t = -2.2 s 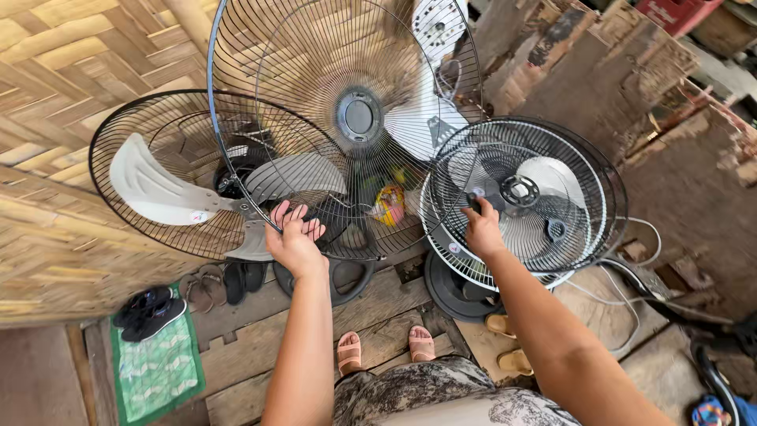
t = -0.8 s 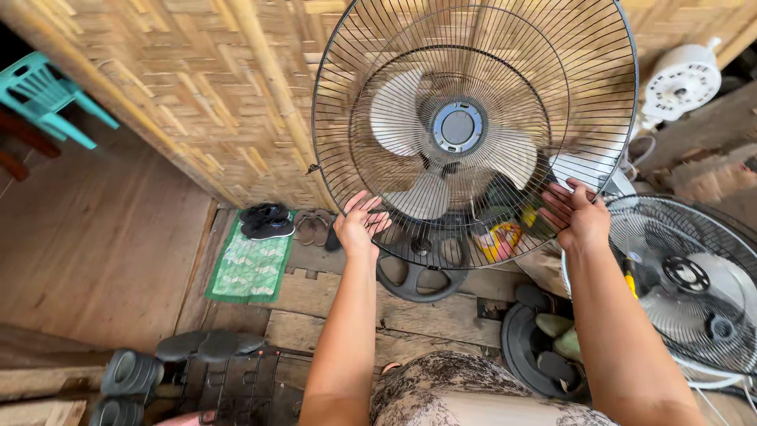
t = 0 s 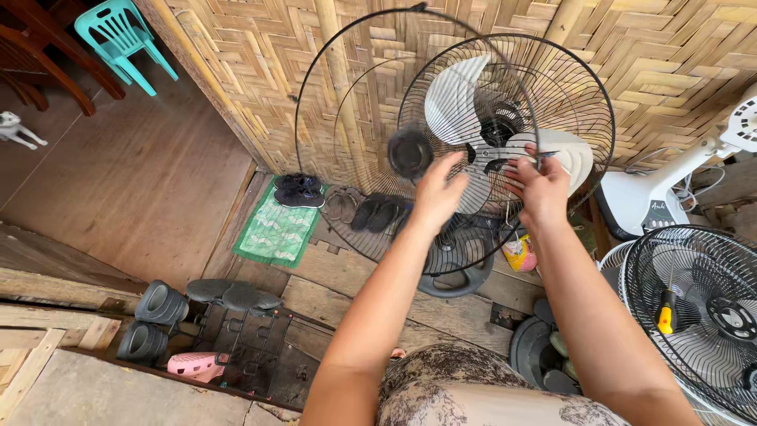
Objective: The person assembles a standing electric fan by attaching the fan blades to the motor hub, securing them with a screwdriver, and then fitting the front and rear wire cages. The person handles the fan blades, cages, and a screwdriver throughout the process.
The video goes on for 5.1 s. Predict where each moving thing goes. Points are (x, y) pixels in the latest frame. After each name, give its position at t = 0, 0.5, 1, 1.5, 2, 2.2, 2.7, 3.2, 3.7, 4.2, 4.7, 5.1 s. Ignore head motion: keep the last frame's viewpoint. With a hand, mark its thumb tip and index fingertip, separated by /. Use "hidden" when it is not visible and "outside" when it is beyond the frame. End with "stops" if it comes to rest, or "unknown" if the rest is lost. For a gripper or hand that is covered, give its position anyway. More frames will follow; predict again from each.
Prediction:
black Camel front fan cage: (414, 144) (394, 223) (386, 213) (370, 228) (424, 187) (457, 163) (490, 129) (494, 112) (491, 122) (494, 128) stops
left hand: (467, 175)/(458, 152) (439, 168)/(423, 155) (369, 175)/(370, 185) (411, 157)/(384, 157) (389, 166)/(371, 135) (364, 167)/(341, 165) (365, 130)/(373, 137) (376, 117)/(381, 119) (379, 116)/(383, 116) (387, 120)/(391, 122) stops
right hand: (522, 160)/(525, 149) (444, 193)/(444, 177) (447, 195)/(438, 190) (444, 178)/(440, 193) (540, 175)/(529, 189) (587, 201)/(570, 211) (609, 207)/(600, 204) (606, 170)/(597, 173) (591, 173)/(592, 177) (582, 177)/(584, 176) (578, 179)/(582, 177) (573, 172)/(577, 170)

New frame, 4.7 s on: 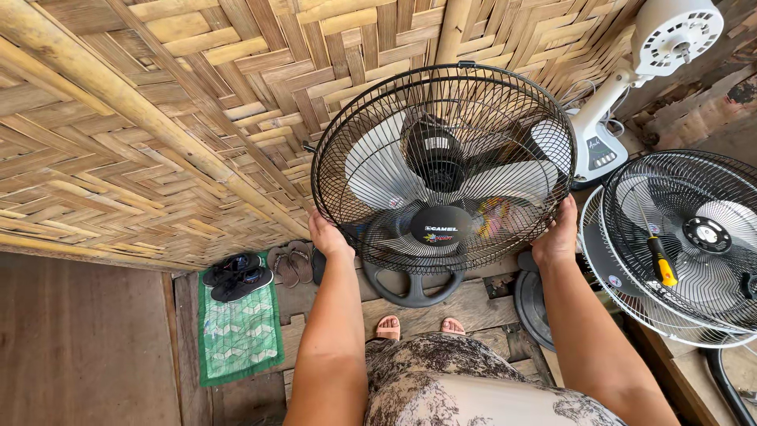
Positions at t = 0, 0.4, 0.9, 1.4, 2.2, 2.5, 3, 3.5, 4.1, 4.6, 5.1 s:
black Camel front fan cage: (442, 175) (441, 176) (440, 176) (441, 178) (442, 177) (441, 179) (439, 177) (443, 177) (445, 187) (422, 176) (422, 169)
left hand: (314, 213)/(319, 205) (314, 214)/(318, 207) (313, 213)/(317, 206) (314, 211)/(320, 203) (307, 193)/(312, 186) (311, 181)/(312, 173) (306, 180)/(298, 166) (312, 182)/(312, 164) (492, 120)/(486, 94) (554, 160)/(553, 148) (549, 160)/(549, 148)
right hand: (567, 199)/(562, 186) (563, 198)/(558, 185) (561, 200)/(553, 188) (560, 196)/(557, 186) (566, 185)/(556, 176) (571, 174)/(574, 180) (566, 173)/(577, 180) (568, 173)/(580, 184) (534, 196)/(563, 175) (523, 199)/(554, 176) (528, 197)/(548, 167)

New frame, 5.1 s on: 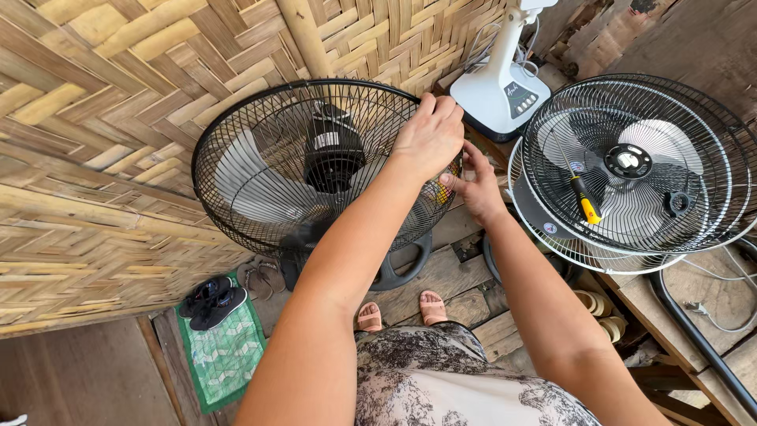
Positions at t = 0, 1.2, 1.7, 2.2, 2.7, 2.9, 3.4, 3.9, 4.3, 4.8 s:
black Camel front fan cage: (325, 178) (341, 183) (334, 193) (352, 165) (376, 163) (372, 161) (370, 161) (361, 176) (365, 166) (340, 156)
left hand: (446, 138)/(445, 125) (366, 93)/(349, 89) (349, 128)/(329, 101) (245, 227)/(244, 219) (319, 242)/(327, 236) (311, 245)/(316, 236) (314, 244)/(321, 237) (320, 247)/(325, 241) (323, 253)/(330, 239) (364, 253)/(380, 231)
right hand: (439, 179)/(459, 141) (470, 137)/(453, 142) (372, 143)/(377, 99) (303, 218)/(268, 200) (322, 222)/(286, 204) (328, 236)/(286, 208) (327, 241)/(280, 208) (330, 190)/(321, 112) (327, 188)/(308, 107) (433, 174)/(455, 126)

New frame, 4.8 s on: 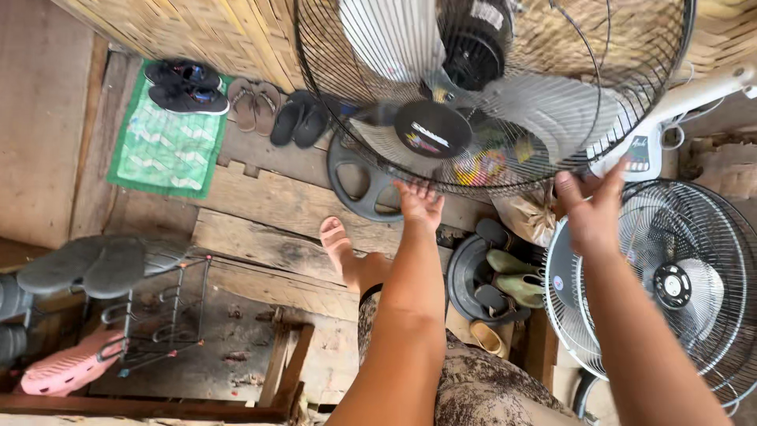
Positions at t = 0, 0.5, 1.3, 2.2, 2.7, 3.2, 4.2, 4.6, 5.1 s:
black Camel front fan cage: (473, 77) (475, 88) (473, 94) (472, 83) (463, 81) (459, 59) (465, 96) stops
left hand: (394, 183)/(418, 177) (409, 192)/(437, 192) (414, 199)/(457, 193) (439, 194)/(450, 177) (405, 195)/(406, 192) (462, 117)/(384, 90) (605, 213)/(660, 152) (583, 323)/(619, 307) (564, 374)/(577, 367)
right hand: (560, 177)/(617, 154) (519, 191)/(545, 172) (512, 208)/(556, 184) (537, 190)/(635, 159) (571, 173)/(674, 126) (535, 79)/outside (572, 222)/(662, 193) (564, 322)/(638, 330) (569, 401)/(596, 397)

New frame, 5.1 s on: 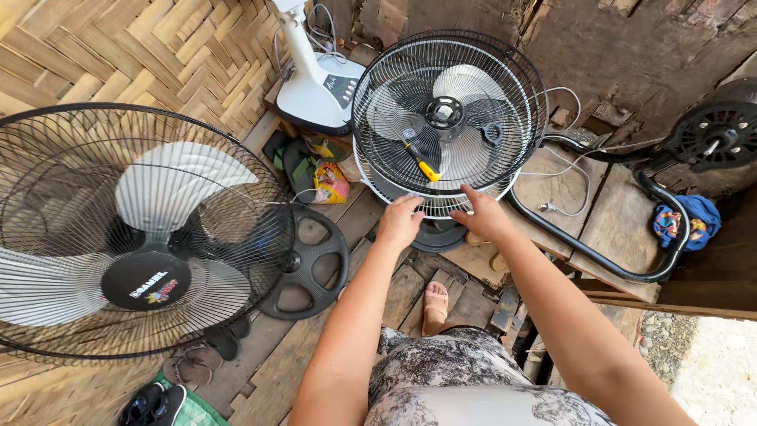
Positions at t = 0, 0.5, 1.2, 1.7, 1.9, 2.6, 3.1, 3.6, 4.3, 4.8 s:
black rear fan cage: (448, 114) (448, 114) (448, 114) (448, 114) (448, 114) (438, 99) (435, 95) (434, 76) (501, 45) (496, 45)
yellow and black screwdriver: (421, 162) (421, 162) (421, 162) (431, 154) (443, 140) (460, 131) (439, 139) (337, 148) (406, 118) (405, 141)
black plastic lock nut: (491, 134) (491, 134) (491, 134) (486, 130) (479, 144) (489, 170) (497, 183) (487, 168) (530, 159) (529, 162)
left hand: (422, 215)/(422, 200) (419, 202)/(420, 197) (431, 161)/(420, 149) (429, 155)/(424, 146) (436, 144)/(438, 130) (464, 158)/(455, 133) (433, 162)/(417, 136) (344, 155)/(333, 151) (403, 146)/(392, 126) (401, 143)/(400, 134)
right hand: (453, 215)/(464, 186) (462, 200)/(467, 183) (471, 162)/(476, 137) (472, 154)/(476, 131) (481, 142)/(485, 135) (494, 138)/(488, 149) (490, 151)/(486, 160) (489, 136)/(485, 141) (536, 127)/(530, 129) (535, 130)/(528, 130)

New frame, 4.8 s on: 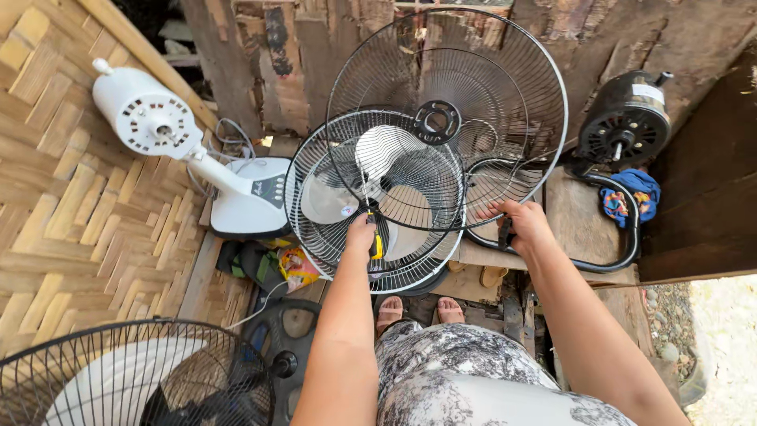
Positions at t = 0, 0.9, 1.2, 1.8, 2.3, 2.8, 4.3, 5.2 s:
black rear fan cage: (442, 121) (609, 113) (677, 119) (683, 88) (731, 89) (710, 110) (714, 95) (711, 84)
yellow and black screwdriver: (374, 237) (520, 174) stops
black plastic lock nut: (505, 233) (636, 258) (685, 268) (698, 228) outside hidden (675, 167) hidden
left hand: (374, 225)/(372, 214) (462, 115)/(462, 114) (530, 91)/(529, 102) (530, 90)/(538, 99) (637, 3)/(620, 23) outside outside outside
right hand: (501, 205)/(495, 204) (645, 231)/(641, 220) (698, 242)/(699, 230) (726, 196)/(720, 189) outside outside (692, 124)/(693, 102) (700, 118)/(708, 88)

